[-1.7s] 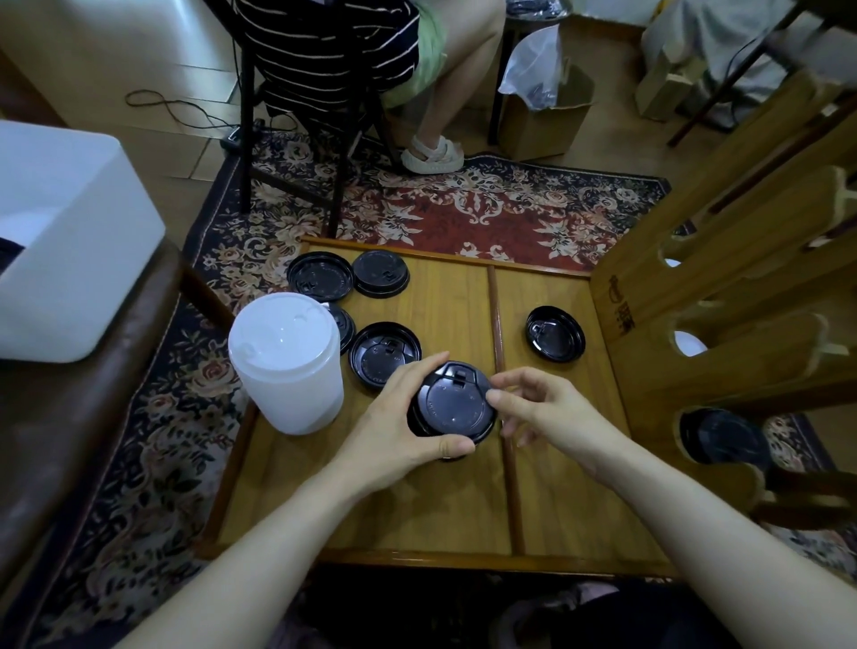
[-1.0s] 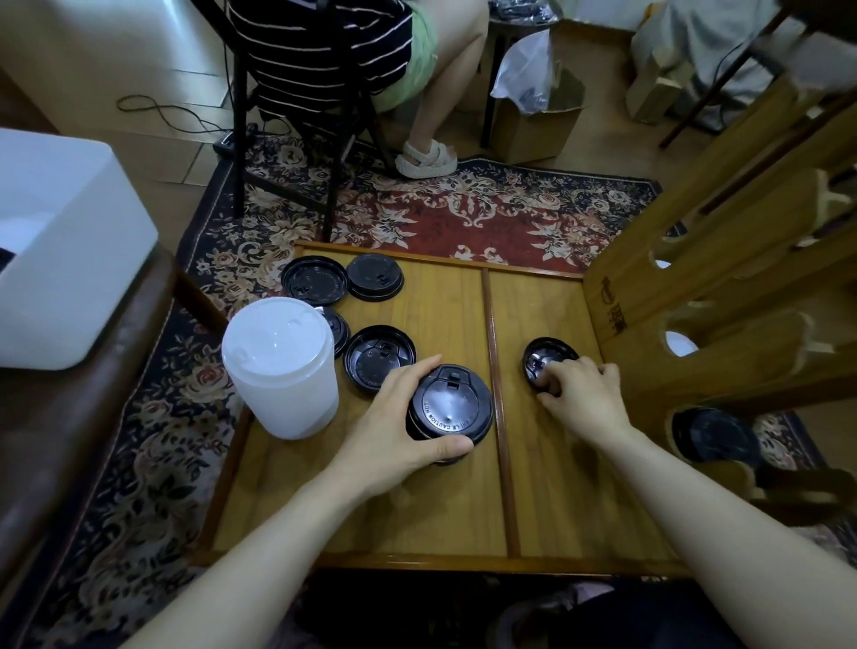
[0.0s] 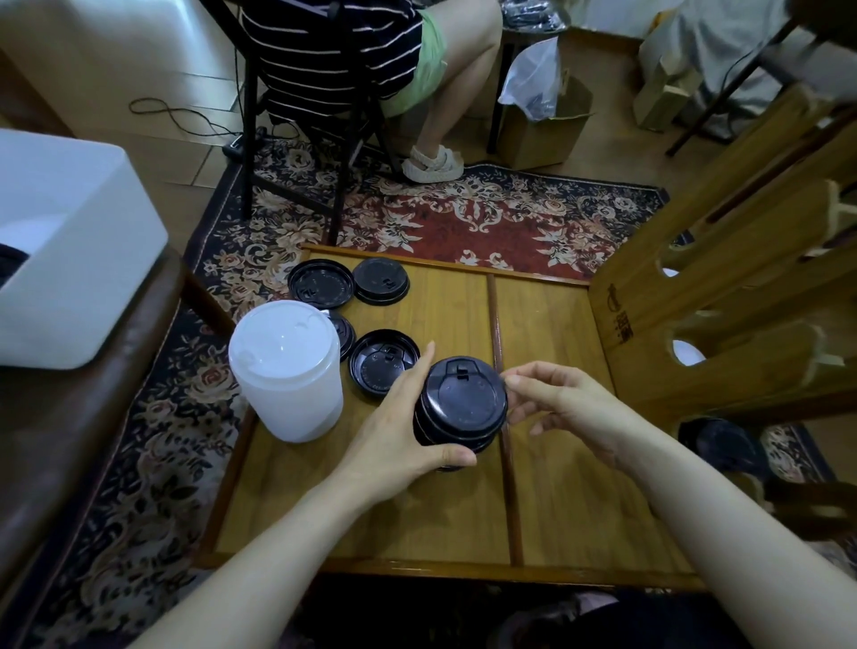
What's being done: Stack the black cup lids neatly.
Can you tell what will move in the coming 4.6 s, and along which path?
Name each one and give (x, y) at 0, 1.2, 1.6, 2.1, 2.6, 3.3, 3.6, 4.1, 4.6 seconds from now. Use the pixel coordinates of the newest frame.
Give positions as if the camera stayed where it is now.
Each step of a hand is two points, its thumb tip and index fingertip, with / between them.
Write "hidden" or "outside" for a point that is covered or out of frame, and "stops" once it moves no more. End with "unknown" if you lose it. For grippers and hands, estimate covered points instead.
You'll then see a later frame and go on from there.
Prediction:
stack of black cup lids: (455, 420) (456, 411) (459, 412) (444, 416) (458, 414) (456, 414) (459, 404) (445, 372) (443, 370)
black cup lid: (384, 361) (384, 361) (463, 322) (491, 389) (469, 402) (460, 401) (461, 389) (450, 359) (447, 356)
black cup lid: (380, 281) (380, 281) (380, 281) (380, 281) (380, 281) (380, 281) (387, 281) (447, 310) (449, 319)
left hand: (485, 458)/(431, 336) (477, 451)/(458, 363) (484, 453)/(462, 364) (486, 458)/(452, 349) (492, 458)/(459, 339) (473, 456)/(460, 366) (476, 443)/(462, 355) (466, 409)/(447, 329) (467, 408)/(441, 326)
right hand: (503, 381)/(495, 384) (431, 368)/(405, 356) (481, 342)/(486, 338) (527, 379)/(505, 384) (498, 403)/(495, 392) (415, 318)/(400, 279) (408, 310)/(392, 276) (431, 336)/(440, 280) (455, 356)/(447, 293)

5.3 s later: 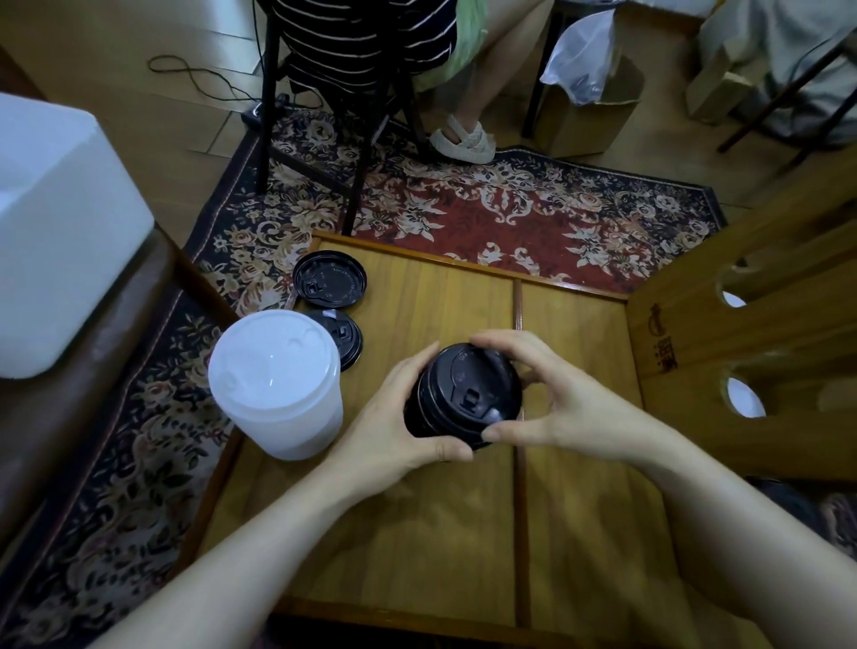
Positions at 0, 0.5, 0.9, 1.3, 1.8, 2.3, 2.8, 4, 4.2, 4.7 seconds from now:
black cup lid: (335, 339) (335, 339) (335, 339) (333, 337) (416, 330) (462, 319) (492, 381) (476, 397) stops
black cup lid: (329, 280) (329, 280) (329, 280) (329, 280) (329, 280) (329, 280) (329, 280) (329, 280) (337, 276) (476, 293)
left hand: (483, 454)/(446, 338) (477, 443)/(458, 350) (475, 447)/(456, 353) (470, 442)/(456, 353) (475, 440)/(458, 350) (474, 441)/(460, 351) (473, 444)/(447, 337) (473, 441)/(465, 350) stops
right hand: (485, 433)/(469, 343) (496, 386)/(476, 343) (475, 349)/(455, 330) (395, 322)/(344, 319) (450, 342)/(427, 326) (453, 350)/(456, 293) (494, 433)/(478, 344) (394, 314)/(365, 312) (390, 313)/(352, 309) (481, 287)/(484, 265)

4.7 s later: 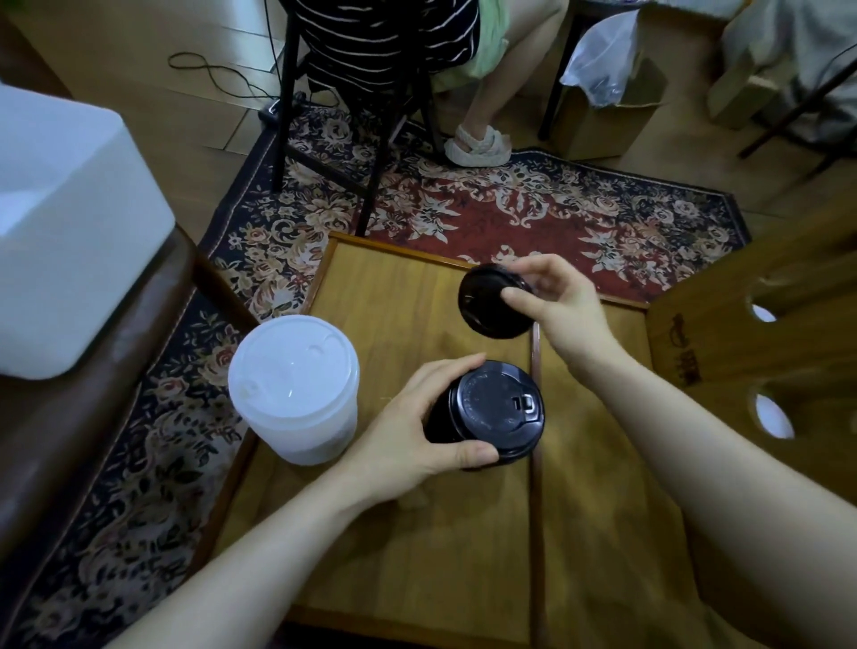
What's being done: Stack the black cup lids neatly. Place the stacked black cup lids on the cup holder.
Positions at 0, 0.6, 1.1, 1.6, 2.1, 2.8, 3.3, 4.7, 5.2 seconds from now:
stack of black cup lids: (485, 413) (488, 423) (492, 423) (491, 424) (485, 422) (473, 430) stops
black cup lid: (497, 301) (514, 397) (504, 408) (501, 407) (494, 402) (477, 431) (477, 431) (477, 431) hidden
black cup lid: outside outside outside outside outside outside outside (423, 331) (492, 383)
left hand: (496, 453)/(486, 359) (509, 475)/(469, 352) (493, 413)/(463, 354) (501, 411)/(464, 355) (476, 403)/(467, 370) (457, 460)/(422, 355) (33, 364)/outside (392, 331)/(348, 222) (475, 369)/(450, 353)
right hand: (502, 294)/(505, 272) (548, 377)/(548, 366) (541, 408)/(535, 379) (524, 417)/(509, 402) (508, 416)/(495, 401) (579, 388)/(568, 331) outside (513, 349)/(479, 388) (528, 395)/(528, 376)

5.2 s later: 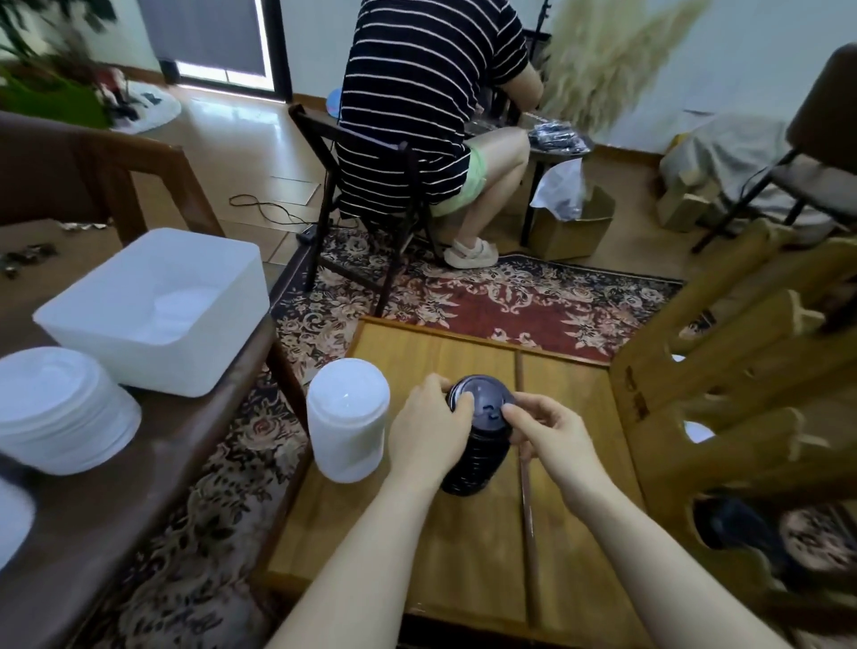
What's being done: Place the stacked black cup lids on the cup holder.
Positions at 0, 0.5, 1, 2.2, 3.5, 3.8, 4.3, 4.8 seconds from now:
black cup lid: (481, 404) (478, 413) (475, 421) (482, 419) stops
white cup lid: (181, 310) (181, 310) (181, 310) (181, 310) (183, 334) (170, 331) (160, 229) (338, 389)
white cup lid: hidden hidden hidden hidden hidden hidden (160, 217) (338, 397)
left hand: (467, 388)/(451, 383) (462, 399)/(446, 390) (455, 408)/(444, 390) (458, 396)/(448, 362) (114, 365)/(131, 354) (105, 354)/(136, 346) (128, 312)/(82, 237) (352, 399)/(333, 319)
right hand: (504, 406)/(505, 397) (502, 412)/(502, 399) (497, 422)/(500, 403) (522, 408)/(513, 386) (183, 344)/(130, 318) (191, 342)/(131, 301) (153, 279)/(127, 181) (322, 441)/(295, 404)

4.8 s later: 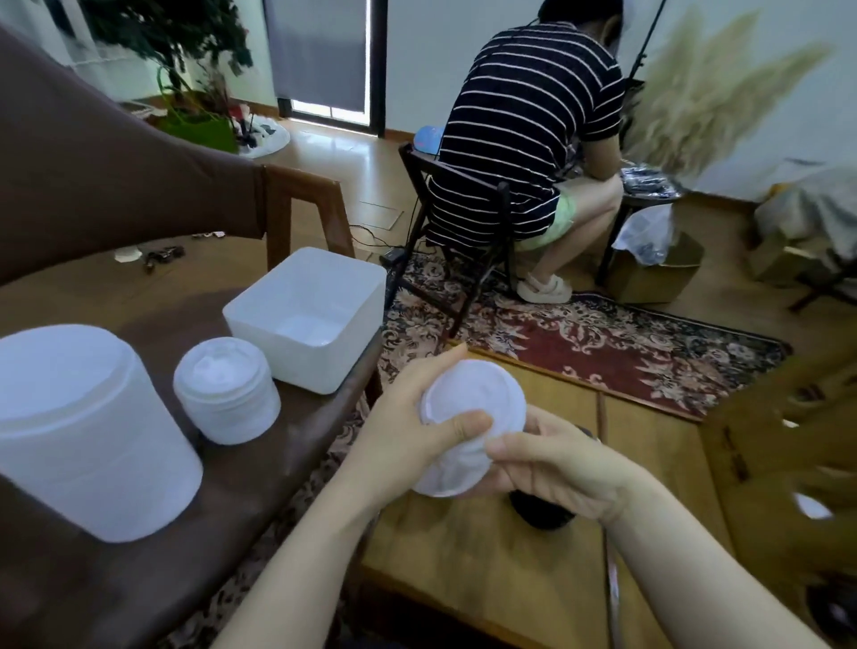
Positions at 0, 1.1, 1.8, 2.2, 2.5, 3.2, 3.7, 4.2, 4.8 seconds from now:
stack of black cup lids: (542, 506) (542, 506) (542, 506) (542, 506) (542, 506) (542, 506) (565, 478) stops
white cup lid: (473, 405) (456, 401) hidden hidden hidden hidden hidden hidden hidden
white cup lid: (477, 412) (532, 394) (455, 401) stops
left hand: (494, 416)/(470, 343) (447, 376)/(438, 355) (479, 444)/(434, 357) (428, 403)/(437, 373) (434, 393)/(434, 373) (435, 381)/(434, 352) (567, 455)/(545, 421) (565, 457)/(533, 423) (575, 451)/(544, 423)
right hand: (471, 449)/(438, 414) (554, 398)/(563, 367) (467, 439)/(444, 408) (468, 433)/(448, 413) (466, 434)/(444, 415) (514, 436)/(498, 400) (603, 458)/(597, 451) (590, 464)/(571, 464) (600, 477)/(576, 461)

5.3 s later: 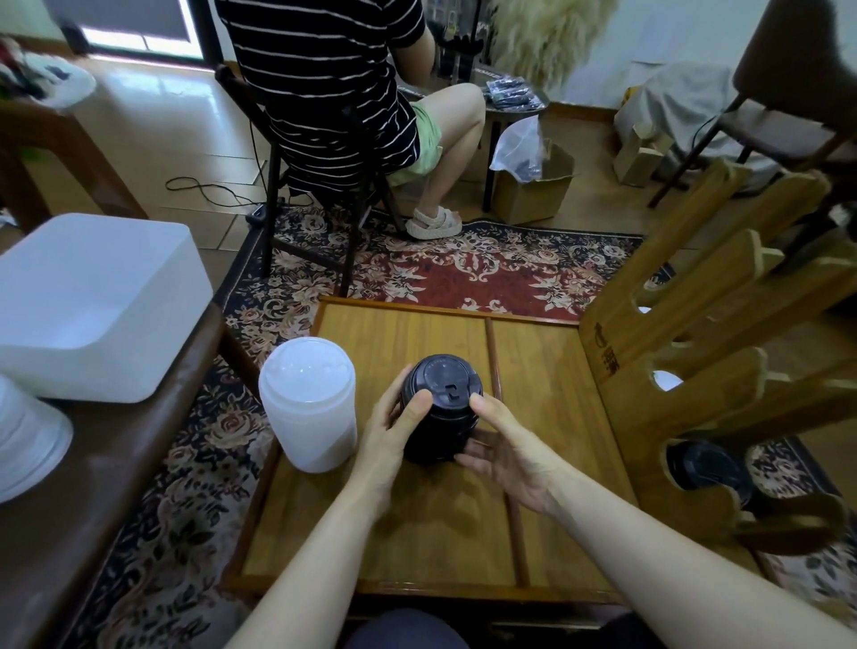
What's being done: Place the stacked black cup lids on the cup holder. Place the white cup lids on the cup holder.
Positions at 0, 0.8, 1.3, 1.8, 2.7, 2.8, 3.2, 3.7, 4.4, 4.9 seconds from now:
stack of black cup lids: (439, 409) (676, 401) (805, 441) (748, 443) (707, 443) (704, 442) (707, 438) (735, 439) stops
black cup lid: (445, 383) (759, 396) outside outside outside outside outside outside hidden hidden
left hand: (437, 391)/(423, 363) (758, 430)/(675, 338) outside outside/(761, 412) outside/(727, 409) (839, 440)/(722, 406) (810, 456)/(747, 397) (595, 442)/(572, 379) (272, 358)/(266, 336) (269, 365)/(276, 345)
right hand: (464, 406)/(457, 390) (776, 425)/(714, 377) outside/(834, 411) outside/(824, 422) outside/(834, 423) outside/(839, 423) outside (754, 467)/(739, 382) (349, 388)/(364, 354) (332, 367)/(332, 356)

